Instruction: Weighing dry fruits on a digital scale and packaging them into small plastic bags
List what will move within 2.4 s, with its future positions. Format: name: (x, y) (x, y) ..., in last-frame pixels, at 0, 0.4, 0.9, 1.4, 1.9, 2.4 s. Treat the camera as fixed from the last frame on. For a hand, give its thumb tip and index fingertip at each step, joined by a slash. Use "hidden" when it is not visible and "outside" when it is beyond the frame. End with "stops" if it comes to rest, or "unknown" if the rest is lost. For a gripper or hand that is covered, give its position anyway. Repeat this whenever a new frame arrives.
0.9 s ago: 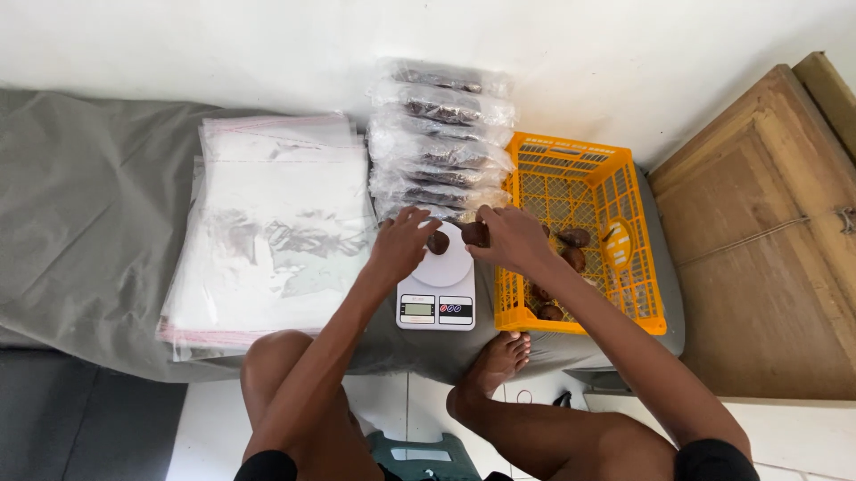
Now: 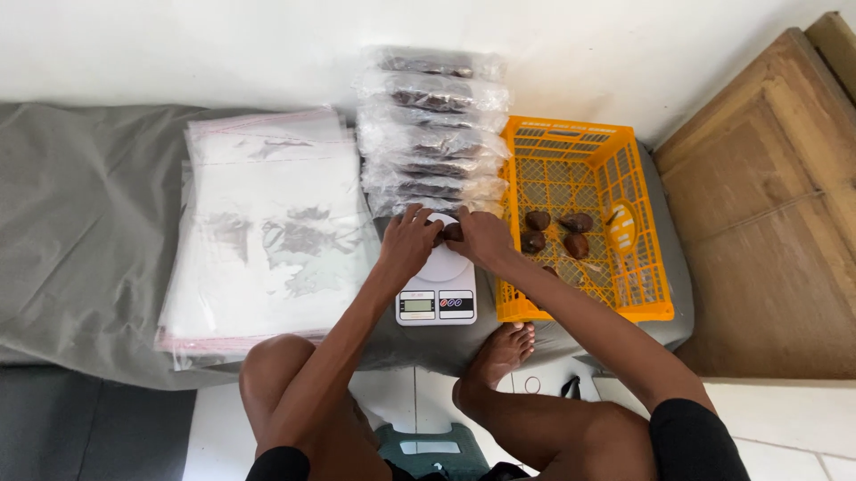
dark brown teardrop-shaped fruit: (436, 237) (434, 236) (452, 224) stops
small dark brown fruit: (554, 302) (554, 302) (554, 302) (555, 302) (580, 298) (580, 298)
left hand: (429, 244)/(436, 228) (424, 242)/(436, 220) (426, 235)/(438, 213) stops
right hand: (444, 248)/(463, 217) (523, 199)/(531, 183) (587, 278)/(588, 270) (559, 309)/(570, 291) (585, 270)/(585, 259) (602, 240)/(590, 226)

